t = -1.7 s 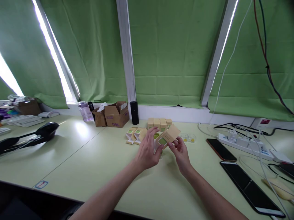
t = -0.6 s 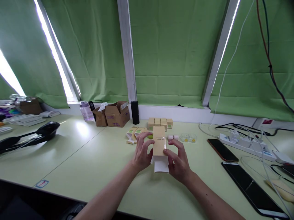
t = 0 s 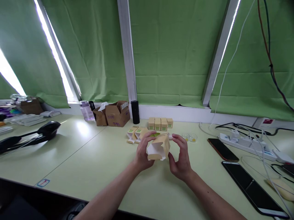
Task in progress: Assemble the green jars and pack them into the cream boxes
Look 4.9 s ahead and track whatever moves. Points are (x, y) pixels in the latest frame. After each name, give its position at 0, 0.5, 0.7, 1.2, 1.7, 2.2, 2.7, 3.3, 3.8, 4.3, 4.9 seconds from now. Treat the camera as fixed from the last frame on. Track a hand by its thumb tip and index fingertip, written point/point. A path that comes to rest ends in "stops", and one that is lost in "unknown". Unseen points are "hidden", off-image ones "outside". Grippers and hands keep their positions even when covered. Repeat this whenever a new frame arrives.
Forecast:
cream cardboard box: (159, 147) (157, 135) (158, 138) (161, 139) (163, 140) (161, 140) (162, 140) stops
left hand: (161, 153)/(156, 140) (155, 143)/(154, 135) (154, 141)/(155, 136) (155, 142)/(155, 134) (160, 148)/(160, 137) (158, 145)/(159, 137) (159, 145)/(159, 137) (160, 145)/(160, 138) (159, 146)/(160, 139) (159, 146)/(160, 137) (164, 155)/(161, 134)
right hand: (170, 152)/(173, 139) (169, 152)/(170, 139) (168, 153)/(166, 140) (170, 149)/(163, 141) (170, 146)/(166, 138) (168, 147)/(165, 138) (168, 146)/(166, 139) (167, 146)/(166, 139) (168, 145)/(166, 140) (168, 145)/(167, 138) (168, 145)/(168, 138)

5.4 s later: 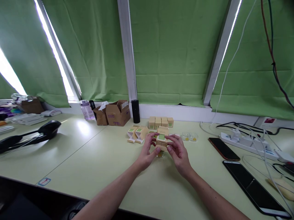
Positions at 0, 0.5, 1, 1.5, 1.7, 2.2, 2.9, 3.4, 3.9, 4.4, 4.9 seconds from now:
cream cardboard box: (162, 139) (161, 138) (160, 138) (162, 137) (162, 137) (162, 137) (161, 136) (161, 134) (162, 131) (156, 133) (150, 136)
left hand: (160, 147)/(159, 135) (159, 146)/(157, 136) (158, 145)/(157, 137) (161, 147)/(160, 136) (162, 147)/(160, 136) (162, 147)/(161, 138) (161, 146)/(160, 139) (159, 146)/(157, 135) (158, 144)/(157, 133) (157, 141)/(150, 131) (152, 138)/(147, 132)
right hand: (169, 146)/(166, 138) (167, 149)/(164, 139) (165, 150)/(164, 139) (166, 147)/(165, 139) (166, 147)/(165, 140) (167, 147)/(165, 141) (167, 146)/(165, 142) (166, 147)/(164, 139) (164, 152)/(164, 138) (164, 158)/(161, 141) (164, 153)/(162, 141)

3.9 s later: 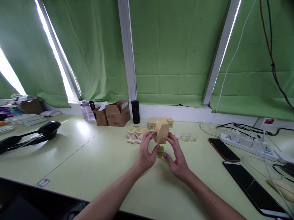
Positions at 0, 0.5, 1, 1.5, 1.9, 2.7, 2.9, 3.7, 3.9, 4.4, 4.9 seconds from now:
cream cardboard box: (162, 132) (155, 134) (150, 136) (155, 146) (157, 149) (158, 152) (159, 154) (162, 156) (162, 157) stops
clear jar with green lid: (160, 152) (160, 152) (160, 152) (166, 148) (169, 147) (170, 147) (170, 147) (169, 137) (165, 141) (166, 144) (163, 150)
left hand: (158, 144)/(156, 133) (156, 142)/(150, 132) (152, 139)/(146, 133) (155, 149)/(153, 139) (155, 149)/(151, 138) (155, 142)/(156, 138) (154, 144)/(156, 138) (153, 151)/(159, 140) stops
right hand: (164, 152)/(164, 138) (164, 158)/(160, 142) (164, 154)/(161, 142) (171, 151)/(169, 143) (173, 151)/(171, 142) (173, 150)/(171, 141) (172, 150)/(171, 141) (172, 142)/(173, 133) (169, 145)/(168, 136) (169, 148)/(166, 139) (168, 156)/(165, 149)

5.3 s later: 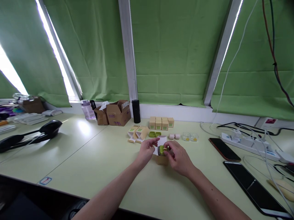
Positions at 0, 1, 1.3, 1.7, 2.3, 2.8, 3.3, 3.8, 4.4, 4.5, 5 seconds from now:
left hand: (153, 151)/(160, 139) (154, 151)/(160, 140) (154, 151)/(160, 140) (154, 149)/(160, 140) (157, 149)/(159, 139) (161, 148)/(159, 141) (160, 150)/(159, 141) (160, 150)/(158, 141) (160, 150)/(157, 140) (160, 150)/(156, 140) (159, 150)/(160, 148)
right hand: (167, 152)/(166, 151) (166, 150)/(163, 153) (165, 149)/(163, 152) (174, 143)/(170, 141) (172, 149)/(171, 141) (173, 150)/(171, 141) (168, 148)/(170, 142) (165, 149)/(168, 144) stops

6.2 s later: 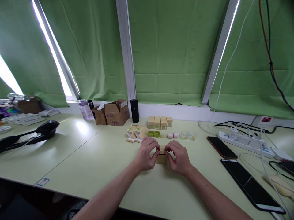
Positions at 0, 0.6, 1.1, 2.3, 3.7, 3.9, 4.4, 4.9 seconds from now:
cream cardboard box: (162, 156) (162, 156) (162, 156) (163, 151) (163, 150) (163, 150) (166, 139) (174, 125)
left hand: (159, 152)/(159, 153) (159, 154)/(159, 157) (158, 150)/(157, 156) (154, 142)/(157, 146) (150, 145)/(153, 147) (151, 144)/(154, 147) (152, 145)/(154, 147) (153, 146)/(155, 148)
right hand: (167, 153)/(167, 154) (167, 155)/(168, 157) (169, 157)/(168, 157) (171, 152)/(168, 145) (171, 158)/(168, 144) (167, 158)/(165, 142) (170, 143)/(168, 133) (177, 126)/(177, 119)

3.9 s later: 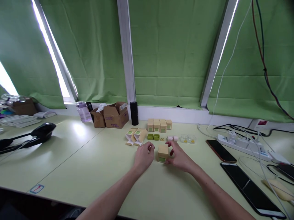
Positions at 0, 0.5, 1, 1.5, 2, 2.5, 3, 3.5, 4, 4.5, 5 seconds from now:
cream cardboard box: (163, 153) (166, 143) (174, 127) (170, 129) stops
green jar lid: (156, 137) (156, 137) (156, 137) (156, 137) (156, 137) (156, 137) (156, 137) (156, 137) (156, 138) (160, 146) (163, 148)
left hand: (151, 148)/(154, 150) (152, 148)/(154, 150) (153, 149)/(155, 151) (153, 150)/(156, 152) (153, 149)/(156, 152) (153, 150)/(156, 152) (152, 150)/(155, 151) (154, 144)/(155, 140) (152, 143)/(154, 142) (153, 154)/(156, 153) (158, 153)/(160, 149)
right hand: (167, 162)/(165, 146) (170, 147)/(167, 136) (177, 129)/(177, 122) (175, 131)/(174, 128) (175, 134)/(171, 131) (177, 133)/(172, 130) (165, 157)/(163, 155) (165, 158)/(162, 155) (165, 157)/(162, 154) (165, 154)/(165, 144) (166, 154)/(164, 144)

